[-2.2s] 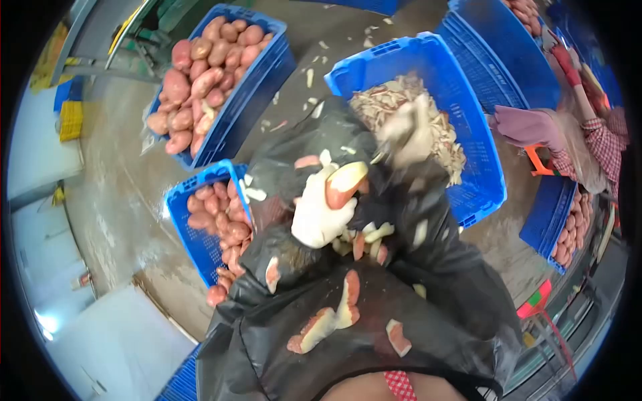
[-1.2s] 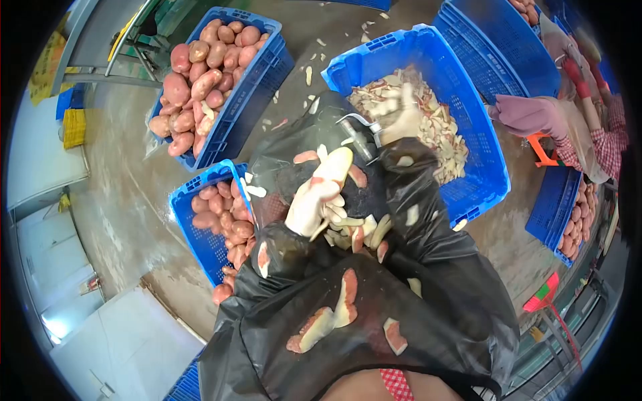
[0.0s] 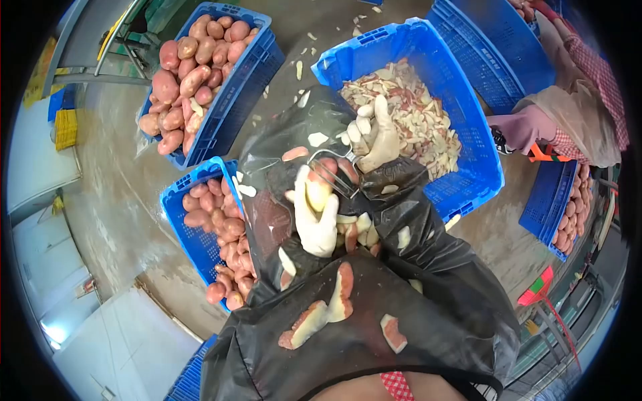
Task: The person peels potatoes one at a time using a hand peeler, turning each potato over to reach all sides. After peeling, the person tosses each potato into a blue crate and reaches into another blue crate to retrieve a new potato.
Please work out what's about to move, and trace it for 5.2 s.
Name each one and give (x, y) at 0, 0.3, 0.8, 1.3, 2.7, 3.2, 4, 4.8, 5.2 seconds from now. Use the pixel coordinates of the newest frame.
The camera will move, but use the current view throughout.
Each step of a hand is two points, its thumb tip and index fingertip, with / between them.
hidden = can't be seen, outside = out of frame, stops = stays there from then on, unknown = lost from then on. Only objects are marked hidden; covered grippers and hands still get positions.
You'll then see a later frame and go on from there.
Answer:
metal hand peeler: (343, 162) (350, 141) (360, 134) (335, 184) (339, 193) (342, 192) (364, 159) (321, 185) (320, 181)
red-skinned potato: (321, 183) (331, 181) (323, 183) (332, 199) (337, 201) (333, 203) (338, 204) hidden hidden
left hand: (336, 197)/(305, 168) (333, 198)/(322, 163) (325, 202)/(332, 167) (321, 205)/(333, 182) (352, 222)/(344, 183) (330, 214)/(341, 178) (341, 229)/(347, 189) (44, 233)/(31, 209) (233, 221)/(222, 223)
right hand: (384, 99)/(364, 111) (376, 89)/(361, 105) (398, 87)/(379, 100) (361, 103)/(345, 122) (356, 112)/(346, 129) (396, 108)/(373, 121) (396, 100)/(379, 115) (320, 116)/(306, 122) (323, 111)/(303, 132)

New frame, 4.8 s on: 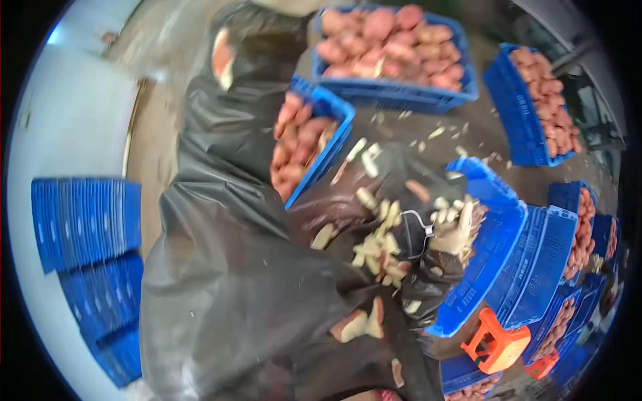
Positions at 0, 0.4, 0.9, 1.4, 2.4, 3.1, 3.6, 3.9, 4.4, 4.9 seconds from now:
metal hand peeler: (422, 232) (422, 228) (452, 239) (445, 269) (447, 252) (451, 242) (451, 235) (451, 230) (460, 233) (464, 232)
large red-skinned potato: hidden hidden (377, 187) (424, 259) (423, 253) (425, 246) (420, 240) (428, 246) (432, 238) (429, 239)
left hand: outside (290, 152)/(280, 142) (364, 197)/(381, 171) (412, 284)/(431, 240) (415, 278)/(430, 239) (421, 234)/(427, 222) (417, 222)/(422, 234) (413, 264)/(440, 226) (428, 246)/(442, 220) (423, 255)/(434, 221)
right hand: (472, 207)/(462, 198) (475, 206)/(457, 201) (512, 226)/(493, 245) (493, 265)/(475, 271) (492, 247)/(480, 243) (485, 249)/(475, 242) (481, 237)/(474, 239) (490, 234)/(480, 229) (493, 235)/(479, 235) (496, 234)/(482, 228)

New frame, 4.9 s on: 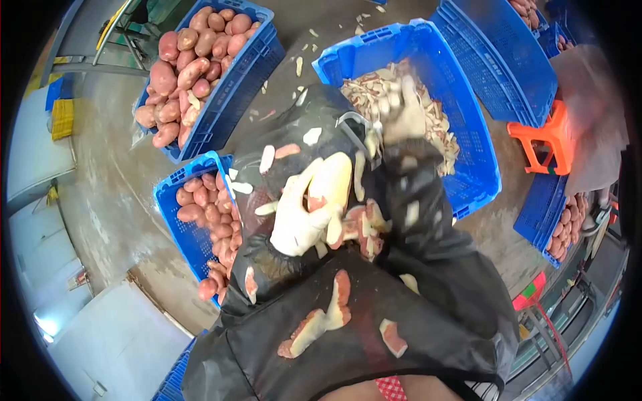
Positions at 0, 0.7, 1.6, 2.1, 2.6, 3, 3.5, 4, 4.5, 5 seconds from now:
metal hand peeler: (365, 128) (344, 156) (351, 173) (360, 167) (377, 143) (348, 168) (376, 158) (339, 173) (357, 152) (346, 144)
large red-skinned potato: (329, 184) (315, 175) (335, 192) (340, 195) (335, 202) (322, 193) (332, 188) (329, 187) (334, 190) (326, 184)
left hand: (337, 205)/(317, 165) (325, 197)/(311, 152) (346, 211)/(330, 171) (347, 206)/(330, 177) (353, 210)/(334, 175) (216, 199)/(276, 145) (343, 210)/(321, 164) (342, 201)/(313, 159) (332, 193)/(321, 163) (337, 207)/(318, 160)
right hand: (398, 89)/(378, 102) (380, 100)/(365, 111) (401, 92)/(383, 105) (389, 97)/(372, 109) (417, 92)/(401, 100) (381, 97)/(365, 110) (399, 92)/(383, 109) (394, 90)/(376, 100) (388, 94)/(378, 104) (386, 90)/(371, 102)

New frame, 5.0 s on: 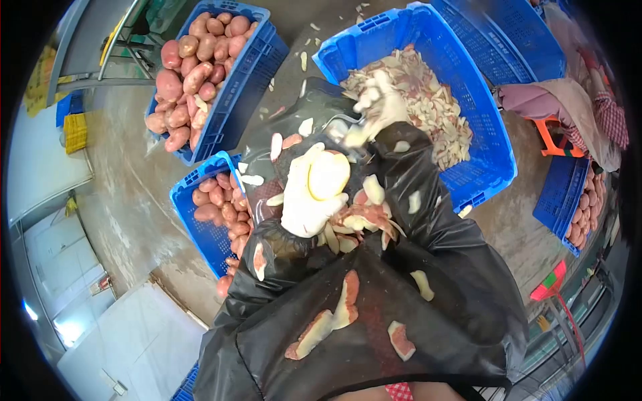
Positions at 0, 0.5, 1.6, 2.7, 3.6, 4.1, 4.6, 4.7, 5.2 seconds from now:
metal hand peeler: (347, 134) (363, 140) (357, 125) (354, 152) (370, 133) (371, 135) (327, 143) (323, 144) (327, 149)
large red-skinned potato: (328, 175) (340, 185) (327, 187) (333, 190) (342, 193) hidden hidden hidden hidden
left hand: (341, 199)/(319, 152) (349, 200)/(325, 164) (339, 217)/(334, 159) (308, 195)/(332, 165) (352, 216)/(351, 173) (46, 102)/(53, 84) (222, 267)/(222, 264) (229, 257)/(226, 254) (232, 231)/(235, 233)
right hand: (382, 76)/(369, 89) (385, 74)/(373, 86) (367, 74)/(360, 82) (378, 81)/(367, 95) (384, 85)/(375, 96) (403, 60)/(388, 73) (332, 81)/(310, 92) (323, 84)/(306, 93) (330, 90)/(314, 100)

